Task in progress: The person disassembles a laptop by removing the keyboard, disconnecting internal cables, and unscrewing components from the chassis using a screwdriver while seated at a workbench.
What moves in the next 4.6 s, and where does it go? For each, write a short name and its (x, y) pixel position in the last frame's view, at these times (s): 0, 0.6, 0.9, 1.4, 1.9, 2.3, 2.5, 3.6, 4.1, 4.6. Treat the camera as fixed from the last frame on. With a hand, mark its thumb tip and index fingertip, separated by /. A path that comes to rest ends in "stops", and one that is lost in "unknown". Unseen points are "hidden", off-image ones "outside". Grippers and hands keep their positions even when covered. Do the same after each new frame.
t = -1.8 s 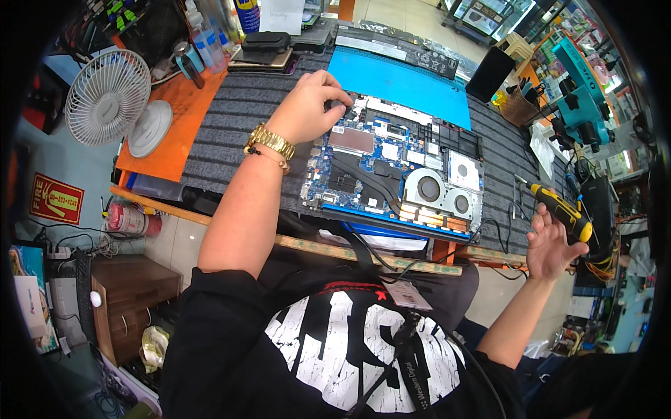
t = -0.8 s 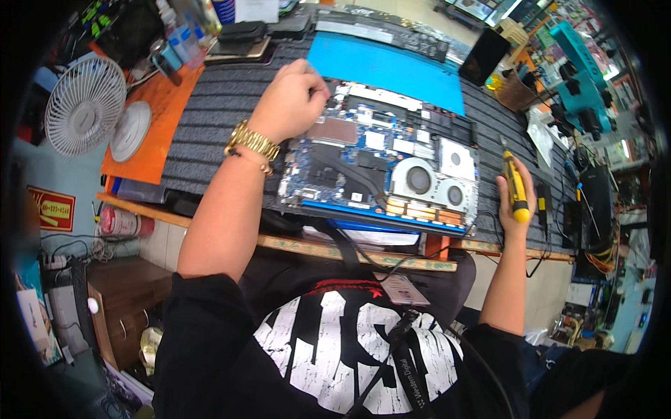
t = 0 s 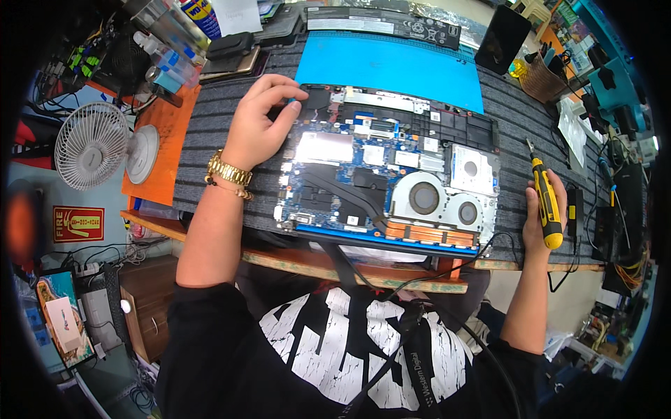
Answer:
yellow and black electric screwdriver: (546, 203) (556, 204) (594, 205) (547, 120) (531, 125) (531, 127) (526, 125) (508, 109) (511, 111) (516, 112)
left hand: (297, 104)/(304, 95) (302, 90)/(298, 85) (312, 82)/(305, 79) (349, 120)/(347, 111) (412, 181)/(426, 168) stops
right hand: (529, 188)/(547, 170) (540, 189)/(556, 180) (597, 186)/(593, 178) (526, 89)/(531, 90) (503, 98)/(510, 103) (503, 99)/(511, 104) (498, 100)/(507, 103) (464, 102)/(474, 98) (467, 103)/(478, 100) (475, 98)/(482, 100)

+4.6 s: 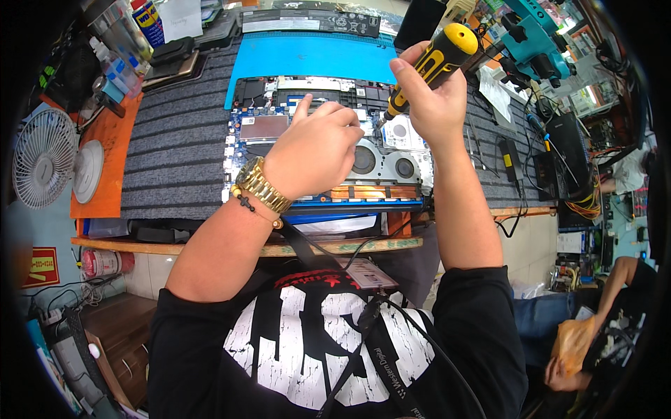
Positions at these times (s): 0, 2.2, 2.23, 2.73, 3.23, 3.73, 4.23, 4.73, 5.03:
left hand: (346, 147)/(355, 137) (340, 97)/(329, 89) (347, 109)/(337, 100) (362, 134)/(352, 124) (363, 133)/(354, 120) (356, 130)/(354, 120) stops
right hand: (393, 63)/(400, 64) (437, 48)/(431, 59) (437, 48)/(431, 60) (440, 46)/(433, 55) stops

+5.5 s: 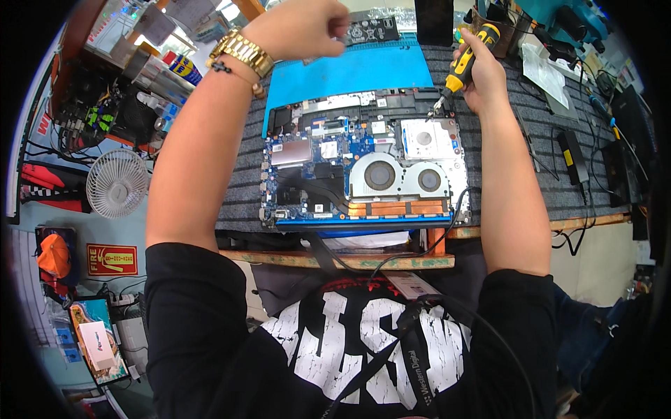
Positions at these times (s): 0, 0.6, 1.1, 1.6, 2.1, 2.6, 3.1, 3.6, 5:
yellow and black electric screwdriver: (469, 60) (467, 60) (466, 59) (449, 51) (486, 49) (482, 47) (480, 48) (473, 49) (387, 50)
left hand: (337, 44)/(334, 34) (312, 63)/(312, 58) (366, 125)/(362, 113) (379, 133)/(374, 123) (387, 130)/(383, 130) (387, 133)/(384, 129) (388, 133)/(381, 126) (377, 134)/(372, 129) (378, 134)/(372, 122)
right hand: (461, 33)/(461, 45) (464, 31)/(462, 44) (464, 29)/(460, 42) (431, 29)/(430, 34) (487, 23)/(478, 32) (480, 21)/(475, 32) (477, 20)/(471, 32) (470, 19)/(466, 34) (346, 70)/(366, 57)

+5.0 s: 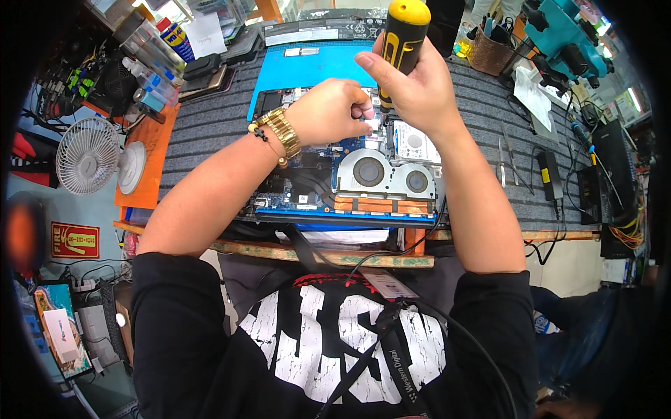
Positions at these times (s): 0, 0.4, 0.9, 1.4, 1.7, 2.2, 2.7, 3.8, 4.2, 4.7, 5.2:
yellow and black electric screwdriver: (401, 50) (410, 51) (411, 49) (423, 52) (428, 52) (466, 55) (473, 60) (476, 64) (482, 63) (486, 67) (482, 71)
small wireless card: (371, 124) (371, 124) (371, 124) (371, 124) (371, 124) (372, 123) (375, 122) hidden hidden hidden (280, 54)
left hand: (368, 130)/(362, 118) (367, 130)/(363, 117) (367, 131)/(364, 119) (368, 130)/(365, 118) (367, 131)/(364, 117) (367, 130)/(363, 118) (370, 130)/(367, 119) (362, 82)/(358, 74) (346, 62)/(340, 60) (317, 42)/(305, 41) (341, 130)/(340, 121)
right hand: (357, 62)/(376, 53) (366, 57)/(379, 49) (368, 60)/(380, 51) (377, 56)/(393, 49) (390, 49)/(396, 52) (465, 30)/(453, 37) (485, 31)/(466, 40) (495, 41)/(474, 49) (499, 41)/(479, 50) (505, 45)/(486, 50) (499, 44)/(480, 53)

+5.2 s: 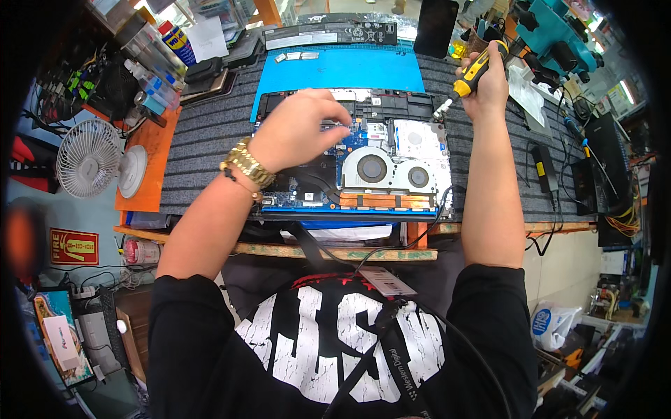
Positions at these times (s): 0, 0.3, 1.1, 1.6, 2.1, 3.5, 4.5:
yellow and black electric screwdriver: (476, 71) (475, 70) (475, 68) (472, 67) (469, 68) (472, 94) (442, 60)
left hand: (344, 130)/(342, 121) (351, 136)/(359, 133) (343, 135)/(352, 132) (361, 136)/(356, 131) (363, 130)/(355, 127) (336, 118)/(326, 115) (424, 230)/(416, 169)
right hand: (492, 44)/(473, 54) (489, 44)/(472, 55) (490, 44)/(472, 51) (488, 42)/(472, 46) (487, 41)/(473, 44) (455, 65)/(466, 78) (414, 49)/(424, 48)

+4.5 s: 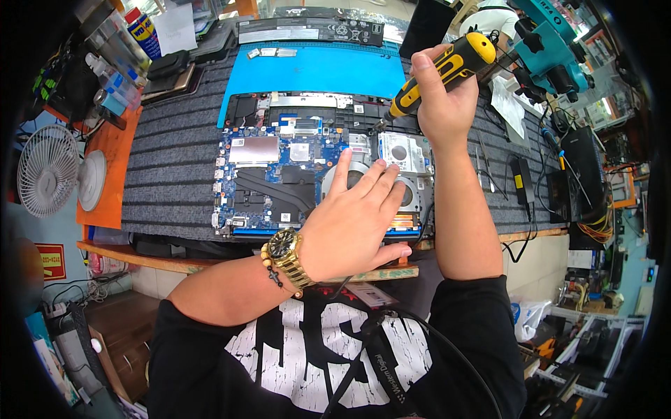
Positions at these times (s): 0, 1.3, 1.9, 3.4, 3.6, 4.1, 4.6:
yellow and black electric screwdriver: (441, 73) (415, 62) (415, 65) (412, 63) (421, 66) (426, 65) (449, 72)
left hand: (406, 247)/(399, 185) (403, 244)/(397, 185) (401, 242)/(397, 184) (296, 122)/(282, 107) (296, 119)/(282, 105) (312, 136)/(300, 116) (335, 139)/(324, 119)
right hand: (412, 58)/(423, 58) (372, 64)/(383, 58) (373, 66)/(385, 64) (370, 68)/(383, 63) (379, 65)/(391, 63) (384, 64)/(396, 60) (425, 52)/(430, 53)

